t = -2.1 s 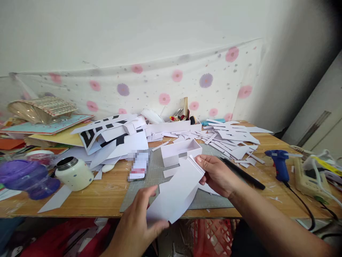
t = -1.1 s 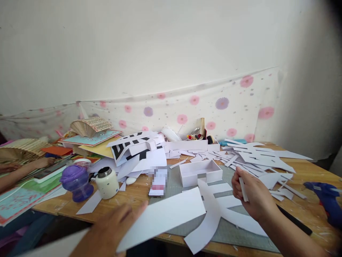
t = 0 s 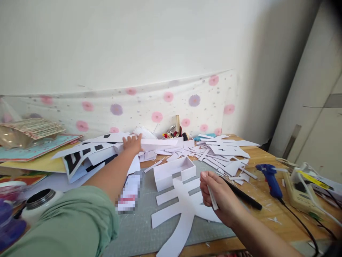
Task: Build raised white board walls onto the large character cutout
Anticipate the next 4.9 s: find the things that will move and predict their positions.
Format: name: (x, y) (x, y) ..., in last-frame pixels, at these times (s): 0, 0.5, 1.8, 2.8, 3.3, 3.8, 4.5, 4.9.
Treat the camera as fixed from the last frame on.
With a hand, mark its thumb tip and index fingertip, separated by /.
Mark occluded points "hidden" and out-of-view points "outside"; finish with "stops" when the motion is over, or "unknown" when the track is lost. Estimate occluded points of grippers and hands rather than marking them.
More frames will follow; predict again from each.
small white foam strip: (212, 197) (201, 191) (182, 185) (179, 185) (178, 186) (167, 178) stops
small white foam strip: (213, 197) (203, 191) (185, 185) (183, 186) (181, 187) (188, 175) (181, 178) (181, 178)
left hand: (145, 145)/(142, 135) (208, 216)/(206, 178) (180, 186)/(186, 174) (180, 180)/(179, 184) (177, 179)/(178, 185) (167, 168)/(167, 175) (168, 169)/(169, 172) (167, 168)/(167, 171)
right hand: (199, 171)/(204, 181) (205, 163)/(194, 172) (182, 179)/(185, 174) (181, 182)/(181, 178) (180, 180)/(180, 180) (186, 168)/(190, 169) (183, 174)/(182, 174) (182, 177)/(183, 177)

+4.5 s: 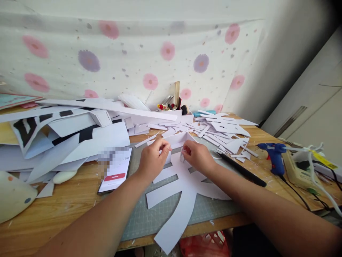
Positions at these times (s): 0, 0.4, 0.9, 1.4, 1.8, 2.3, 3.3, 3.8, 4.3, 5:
left hand: (168, 145)/(170, 149) (168, 144)/(167, 147) (167, 143)/(163, 147) (175, 155)/(175, 152) stops

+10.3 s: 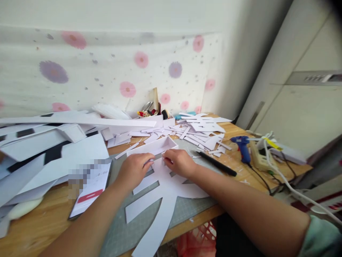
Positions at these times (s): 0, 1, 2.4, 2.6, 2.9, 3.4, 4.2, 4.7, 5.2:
small white foam strip: (148, 163) (154, 157) (157, 157) (157, 155) (160, 156) (161, 159) (160, 157) stops
blue hot glue gun: (242, 146) (242, 146) (210, 140) (188, 150) (191, 155) (191, 156) (192, 156) (192, 156) (190, 158)
left hand: (154, 160)/(156, 159) (160, 160)/(160, 156) (154, 155)/(156, 155) (152, 154)/(152, 154) (156, 159)/(155, 158) (157, 160)/(155, 161) (156, 157)/(154, 159) stops
right hand: (168, 159)/(166, 160) (197, 138)/(196, 134) (199, 150)/(199, 148) (181, 164)/(180, 161) (184, 168)/(185, 167) (185, 170)/(187, 167) (188, 169)/(189, 167) (188, 169)/(190, 169) (186, 173)/(185, 172)

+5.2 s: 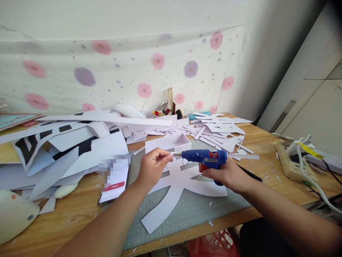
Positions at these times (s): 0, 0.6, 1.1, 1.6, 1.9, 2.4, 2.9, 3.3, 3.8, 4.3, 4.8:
small white foam strip: (175, 154) (175, 153) (173, 152) (173, 149) (172, 148) (170, 147) (172, 155) (171, 154) (173, 151) hidden hidden
blue hot glue gun: (208, 159) (210, 158) (212, 155) (215, 153) (220, 153) (218, 154) (224, 147) (226, 143) (236, 141) (234, 141) (233, 142)
left hand: (173, 156)/(170, 157) (172, 156)/(171, 156) (171, 155)/(170, 155) (168, 152)/(165, 152) (166, 150)/(162, 150) (165, 150)/(161, 150) (169, 154)/(167, 158) (170, 155)/(169, 160) (171, 153)/(171, 156) (174, 151)/(173, 152) (174, 152)/(174, 152)
right hand: (204, 173)/(203, 172) (206, 171)/(208, 170) (209, 168)/(211, 166) (211, 167)/(212, 164) (213, 168)/(217, 167) (211, 169)/(213, 167) (215, 159)/(216, 156) (219, 154)/(218, 152) (228, 153)/(227, 150) stops

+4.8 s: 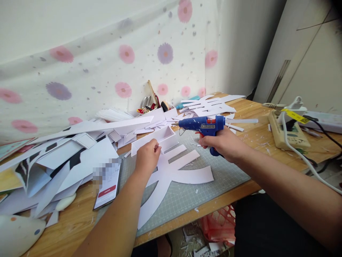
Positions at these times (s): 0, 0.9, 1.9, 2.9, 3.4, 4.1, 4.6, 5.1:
left hand: (159, 148)/(160, 148) (160, 147)/(160, 148) (159, 148)/(158, 150) (157, 150)/(160, 151) (158, 149)/(162, 150) (150, 145)/(153, 140) (156, 148)/(158, 146) (157, 147)/(158, 148)
right hand: (200, 142)/(201, 138) (202, 141)/(204, 139) (202, 141)/(204, 138) (204, 142)/(207, 140) (201, 142)/(203, 141) (203, 142)/(205, 141) stops

